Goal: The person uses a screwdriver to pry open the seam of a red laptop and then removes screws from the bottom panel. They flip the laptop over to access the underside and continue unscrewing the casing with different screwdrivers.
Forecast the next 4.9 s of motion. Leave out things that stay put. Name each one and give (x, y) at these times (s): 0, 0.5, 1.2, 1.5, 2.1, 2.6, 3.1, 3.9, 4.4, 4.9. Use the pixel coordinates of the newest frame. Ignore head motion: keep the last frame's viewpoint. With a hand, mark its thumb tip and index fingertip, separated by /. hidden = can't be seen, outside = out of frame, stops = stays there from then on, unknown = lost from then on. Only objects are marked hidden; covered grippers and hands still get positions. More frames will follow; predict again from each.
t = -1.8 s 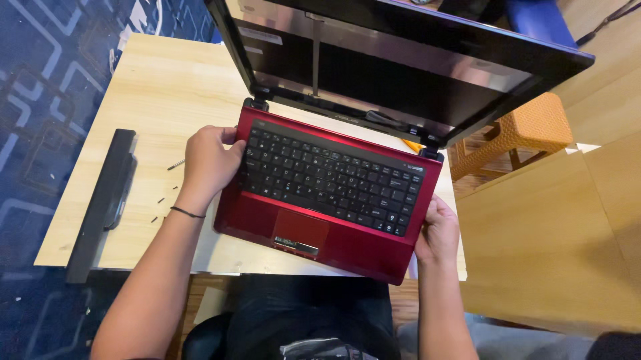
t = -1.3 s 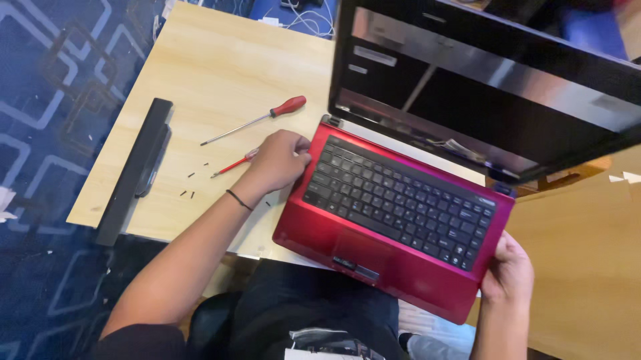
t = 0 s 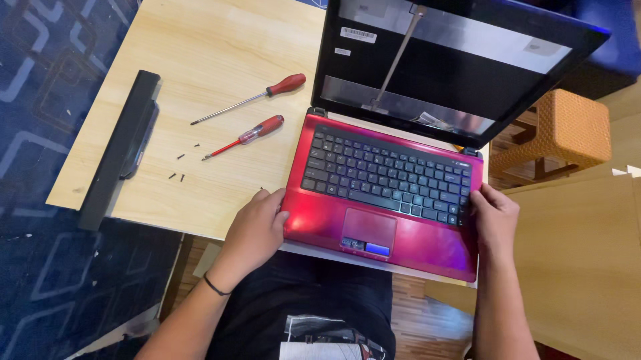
red and black laptop: (387, 182) (374, 182) (379, 178) (390, 181) (395, 172) (411, 135) (422, 145) (408, 122) (412, 125) (406, 116)
red screwdriver with clear collar: (245, 137) (245, 137) (245, 137) (245, 137) (245, 137) (245, 137) (245, 137) (245, 137) (236, 149) (308, 206)
small blue screwdriver with red cap: hidden (213, 251) (226, 211) (216, 215) hidden hidden hidden hidden (238, 103) (212, 115)
left hand: (286, 215)/(284, 192) (288, 254)/(285, 197) (294, 239)/(290, 227) (309, 243)/(288, 239) (304, 190)/(285, 170) (321, 117)/(298, 101) (325, 126)/(271, 124) (335, 41)/(304, 44) (304, 45)/(303, 47) (233, 81)/(222, 83)
right hand: (470, 193)/(474, 183) (459, 194)/(462, 186) (426, 266)/(451, 247) (482, 268)/(496, 251) (549, 242)/(549, 230) (568, 183)/(571, 163) (602, 210)/(571, 156) (436, 211)/(446, 201) (233, 146)/(232, 142) (320, 214)/(313, 196)

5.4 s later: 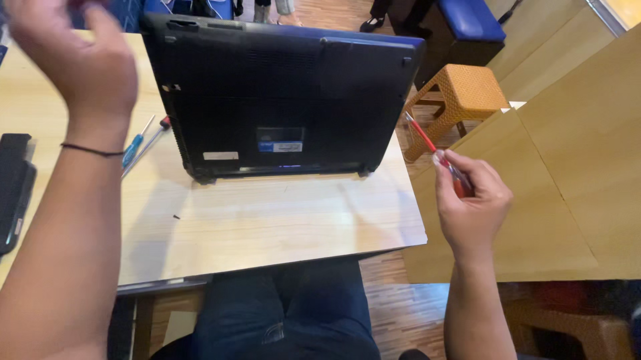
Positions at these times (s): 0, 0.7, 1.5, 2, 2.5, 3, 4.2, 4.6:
red and black laptop: (280, 100) (272, 106) (259, 123) (262, 126) (265, 123) (290, 110) (301, 184) (293, 191)
red screwdriver with clear collar: (441, 157) (443, 135) (431, 130) (430, 133) (413, 129) (421, 114) (395, 191) (410, 194)
left hand: (100, 12)/(109, 24) (405, 75)/(384, 52) (405, 81)/(386, 62) (405, 79)/(387, 62) (404, 80)/(387, 64) (399, 69)/(387, 54) (391, 166)/(381, 159) (381, 200)/(386, 175)
right hand: (440, 164)/(445, 156) (434, 147)/(432, 139) (436, 141)/(431, 157) (445, 142)/(441, 128) (441, 150)/(434, 154) (454, 106)/(475, 108) (425, 194)/(449, 184) (431, 194)/(458, 177)

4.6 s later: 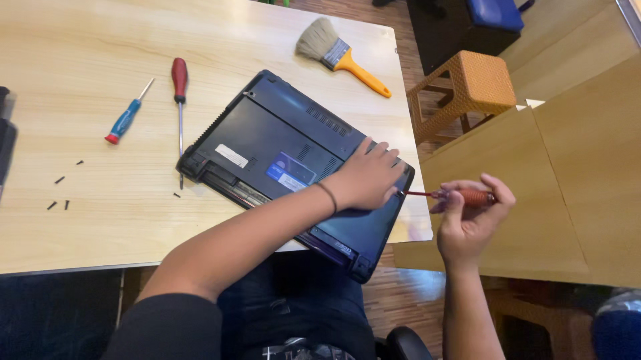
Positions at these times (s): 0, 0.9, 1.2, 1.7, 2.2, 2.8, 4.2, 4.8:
red and black laptop: (298, 170) (316, 171) (319, 173) (308, 188) (314, 169) (334, 184) (325, 180) (326, 176)
red screwdriver with clear collar: (446, 196) (416, 163) (416, 168) (419, 193) (398, 258) (322, 321) (252, 193) (239, 211)
long screwdriver with red and black handle: (180, 118) (157, 114) (129, 106) (125, 117) stops
left hand: (394, 189)/(402, 164) (162, 125)/(157, 90) (118, 118)/(126, 107) (264, 234)/(243, 202) (266, 180)/(266, 139) (288, 171)/(317, 137) (281, 276)/(235, 208) (275, 270)/(235, 199)
right hand: (457, 193)/(488, 177) (432, 152)/(446, 147) (430, 161)/(444, 159) (431, 184)/(446, 181) (408, 248)/(421, 230) (332, 312)/(337, 281) (256, 200)/(278, 165) (233, 221)/(239, 213)

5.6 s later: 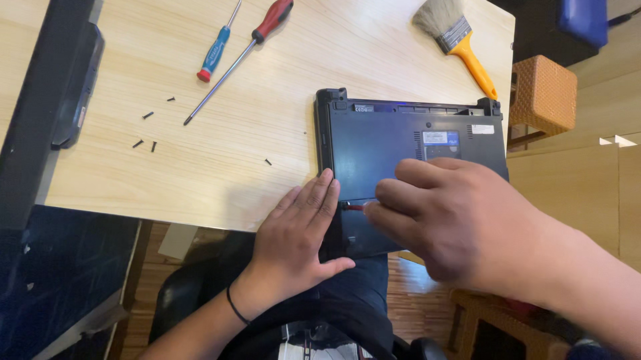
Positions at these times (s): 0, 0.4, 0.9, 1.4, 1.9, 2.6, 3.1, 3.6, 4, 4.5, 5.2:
red screwdriver with clear collar: (369, 208) (371, 201) hidden hidden hidden hidden hidden (369, 198) (429, 157) (397, 142) (362, 77)
left hand: (354, 264)/(338, 183) (350, 258)/(336, 182) (349, 208)/(375, 219) (376, 221)/(386, 217) (397, 206)/(367, 198) (378, 207)/(377, 204) (376, 210)/(372, 206) (319, 184)/(324, 181) (310, 161)/(314, 151) (325, 157)/(314, 158) (325, 155)/(316, 165)
right hand: (384, 228)/(382, 217) (384, 210)/(412, 217) (397, 237)/(374, 211) (410, 225)/(370, 226) (422, 212)/(392, 188) (410, 214)/(381, 201) (376, 212)/(386, 193) (396, 202)/(388, 205) (474, 147)/(466, 145) (438, 130)/(431, 125) (369, 82)/(366, 62)

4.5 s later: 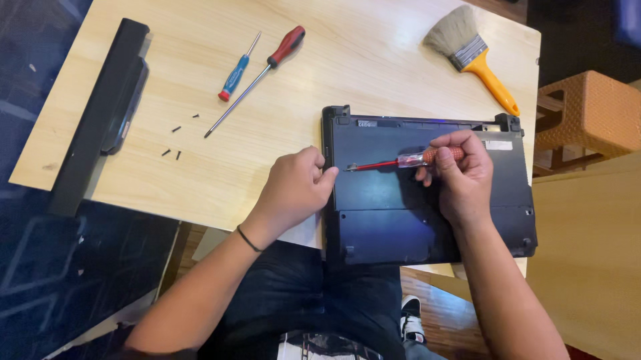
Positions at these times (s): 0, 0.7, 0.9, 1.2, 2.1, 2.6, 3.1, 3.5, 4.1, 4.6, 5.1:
red screwdriver with clear collar: (409, 161) (373, 100) (337, 93) (365, 99) stops
small blue screwdriver with red cap: (239, 69) (239, 69) (239, 69) (237, 72) (360, 138) (390, 119) (360, 150) (366, 129) (387, 127) (365, 141) (352, 147)
left hand: (329, 172)/(321, 174) (327, 170)/(320, 179) (330, 167)/(316, 176) (332, 172)/(318, 177) (308, 172)/(324, 160) (310, 185)/(318, 160) (313, 189)/(314, 157) (318, 170)/(314, 142) (319, 167)/(315, 119) (330, 171)/(317, 131) (330, 174)/(316, 125)
right hand: (442, 149)/(437, 144) (378, 104)/(374, 85) (329, 82)/(313, 72) (240, 87)/(222, 94) (360, 130)/(377, 104) (379, 110)/(412, 77) (347, 152)/(379, 119) (350, 132)/(380, 103) (381, 120)/(415, 93) (349, 142)/(377, 114) (337, 148)/(359, 120)

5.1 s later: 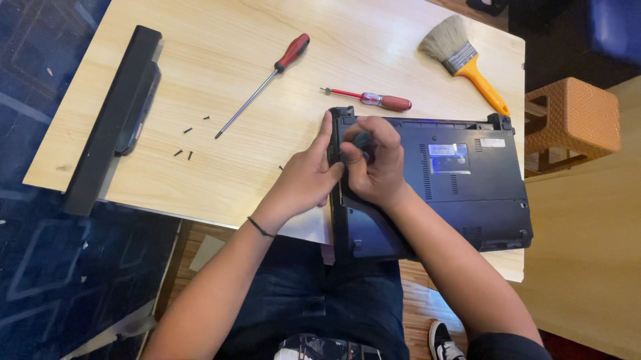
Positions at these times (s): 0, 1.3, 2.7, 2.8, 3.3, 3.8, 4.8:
small blue screwdriver with red cap: (361, 141) (398, 109) (370, 91) (372, 92) (389, 143) (356, 192) (412, 120)
left hand: (338, 167)/(323, 122) (335, 163)/(324, 140) (338, 127)/(327, 141) (337, 125)/(326, 141) (338, 126)/(325, 144) stops
right hand: (347, 141)/(368, 114) (394, 104)/(430, 78) (359, 94)/(381, 65) (360, 94)/(381, 64) (376, 149)/(396, 114) (343, 193)/(352, 173) (407, 113)/(441, 84)

